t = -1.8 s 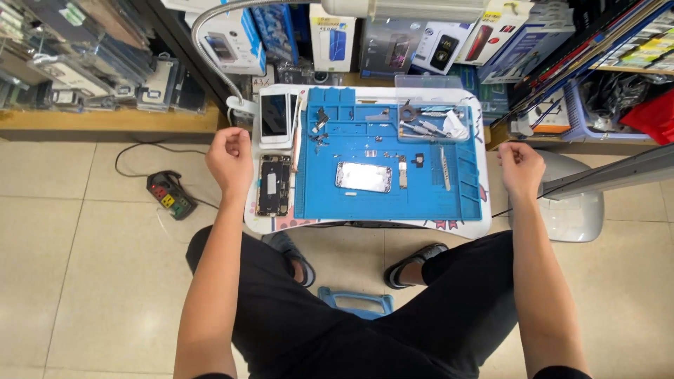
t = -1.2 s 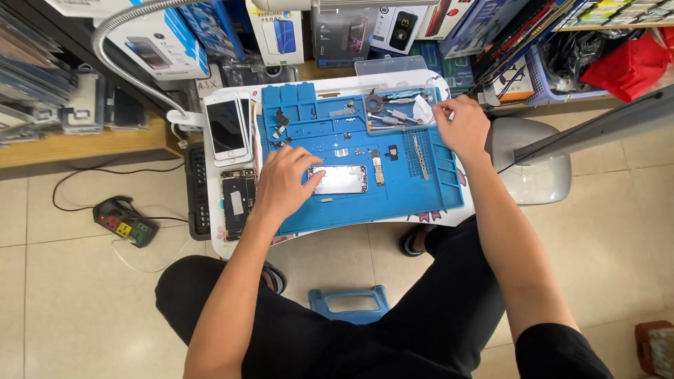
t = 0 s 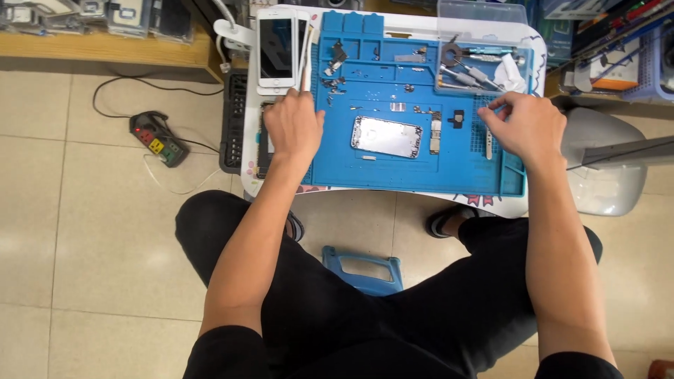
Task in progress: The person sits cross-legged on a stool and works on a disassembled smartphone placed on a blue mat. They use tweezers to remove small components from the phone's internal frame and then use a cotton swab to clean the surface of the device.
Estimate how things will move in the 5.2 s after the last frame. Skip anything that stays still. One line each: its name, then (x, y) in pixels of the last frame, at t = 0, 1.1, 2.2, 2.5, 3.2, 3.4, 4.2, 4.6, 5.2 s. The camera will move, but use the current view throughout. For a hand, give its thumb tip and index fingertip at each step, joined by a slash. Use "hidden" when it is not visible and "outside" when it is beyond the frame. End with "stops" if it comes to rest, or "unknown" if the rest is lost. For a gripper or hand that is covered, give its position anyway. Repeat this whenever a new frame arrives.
white toothbrush: (306, 69) (436, 97) (412, 138) (415, 136) (412, 129) (413, 127) (414, 126) (423, 117) (410, 125)
left hand: (322, 110)/(306, 105) (389, 153)/(390, 141) (391, 118)/(392, 99) (391, 116)/(392, 92) (386, 103)/(386, 103) (376, 97)/(381, 97) (387, 105)/(385, 98) (343, 76)/(354, 73) (356, 82)/(351, 100)
right hand: (481, 109)/(493, 110) (458, 110)/(434, 89) (416, 137)/(400, 143) (416, 136)/(398, 137) (410, 128)/(394, 117) (411, 128)/(395, 117) (412, 124)/(398, 116) (420, 118)/(407, 113) (410, 126)/(411, 125)

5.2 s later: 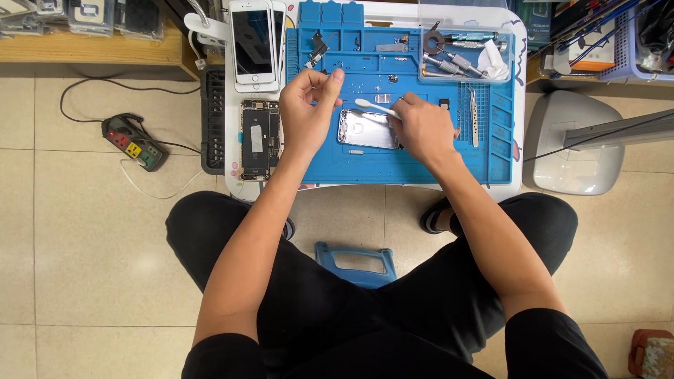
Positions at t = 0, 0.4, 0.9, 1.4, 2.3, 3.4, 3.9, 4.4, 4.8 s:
white toothbrush: (396, 115) (435, 86) (433, 100) (433, 101) (446, 95) (425, 115) (469, 74) (327, 68) (284, 87)
silver phone back housing: (370, 130) (392, 87) (386, 127) (386, 127) (386, 121) (385, 122) (382, 119) (367, 129) (348, 114)
left hand: (340, 73)/(335, 92) (366, 90)/(359, 72) (388, 113)/(386, 108) (389, 113)/(385, 111) (391, 110)/(393, 96) (389, 112)/(385, 108) (381, 110)/(385, 96) (363, 120)/(366, 110) (345, 103)/(345, 101)
right hand: (396, 116)/(397, 115) (421, 93)/(419, 96) (435, 97)/(433, 106) (433, 97)/(433, 107) (442, 88)/(446, 100) (430, 105)/(429, 113) (469, 79)/(458, 78) (328, 74)/(330, 67) (281, 60)/(284, 55)

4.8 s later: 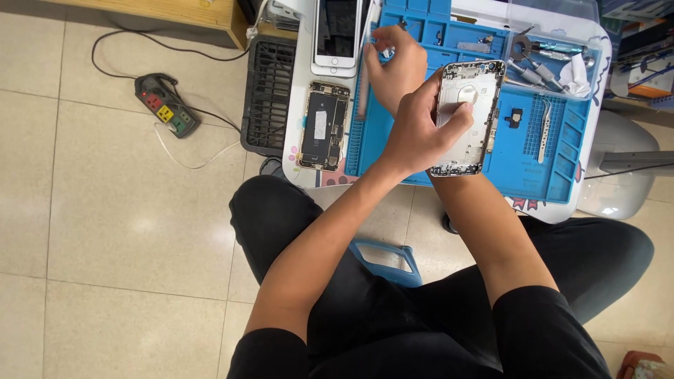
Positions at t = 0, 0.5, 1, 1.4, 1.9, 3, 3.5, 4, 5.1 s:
white toothbrush: (365, 72) (392, 72) stops
silver phone back housing: (465, 118) (456, 134) (472, 110) (451, 119) (454, 126) (447, 124) stops
small black tool: hidden hidden hidden hidden hidden (488, 116) (481, 118) (484, 118) (470, 117)
left hand: (468, 106)/(464, 103) (467, 125)/(451, 122) (455, 140)/(484, 81) (445, 143)/(461, 103) (446, 148)/(461, 117) (428, 140)/(434, 105) (450, 127)/(444, 97) (451, 123)/(454, 91) (451, 144)/(452, 123)
right hand: (372, 43)/(375, 38) (487, 103)/(480, 91) (519, 107)/(508, 112) (594, 67)/(588, 67) (538, 36)/(544, 41) (490, 118)/(492, 113) (482, 123)/(483, 118) (486, 119)/(488, 114) (474, 117)/(471, 111)

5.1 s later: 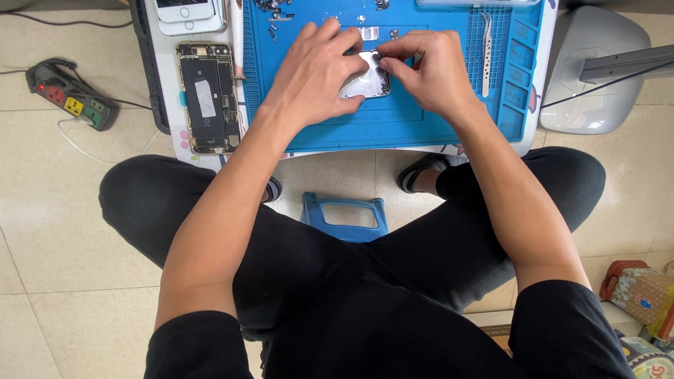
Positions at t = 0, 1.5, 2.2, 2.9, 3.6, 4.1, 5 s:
small black tool: (378, 59) (375, 57) (374, 58) (375, 59) (407, 45) (401, 56) (387, 63)
left hand: (363, 98)/(358, 71) (361, 96)/(359, 66) (362, 96)/(360, 66) (363, 97)/(361, 65) (362, 96)/(353, 72) (362, 99)/(359, 72) (380, 61)/(374, 69)
right hand: (382, 59)/(377, 52) (382, 57)/(375, 50) (379, 59)/(373, 54) (381, 59)/(375, 55) (413, 37)/(419, 39) (405, 65)/(399, 48) (392, 64)/(389, 61)

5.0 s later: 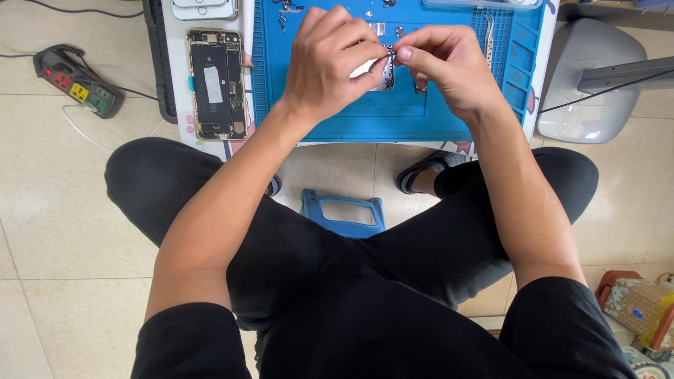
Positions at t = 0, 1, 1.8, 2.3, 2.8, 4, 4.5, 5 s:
left hand: (387, 47)/(380, 55) (386, 50)/(388, 47) (385, 50)/(383, 54) (380, 59)/(371, 52) (379, 78)/(370, 54) stops
right hand: (398, 53)/(395, 50) (397, 35)/(397, 34) (398, 34)/(397, 37) (403, 31)/(404, 32) (392, 50)/(387, 42) (389, 51)/(385, 49) stops

